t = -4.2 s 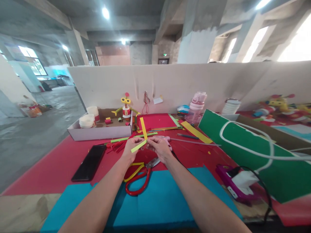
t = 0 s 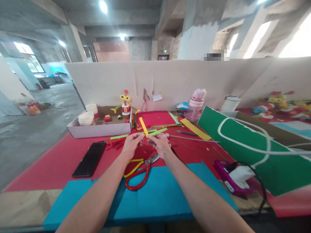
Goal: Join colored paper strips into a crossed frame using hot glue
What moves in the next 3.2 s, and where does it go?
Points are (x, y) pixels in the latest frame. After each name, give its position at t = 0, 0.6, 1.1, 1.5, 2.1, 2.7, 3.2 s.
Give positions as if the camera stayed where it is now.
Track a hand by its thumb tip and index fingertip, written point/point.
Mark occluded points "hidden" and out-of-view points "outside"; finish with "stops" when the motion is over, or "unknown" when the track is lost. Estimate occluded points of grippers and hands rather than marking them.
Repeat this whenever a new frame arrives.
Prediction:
right hand: (148, 136)/(151, 137) (155, 131)/(157, 133) (149, 136)/(150, 136) stops

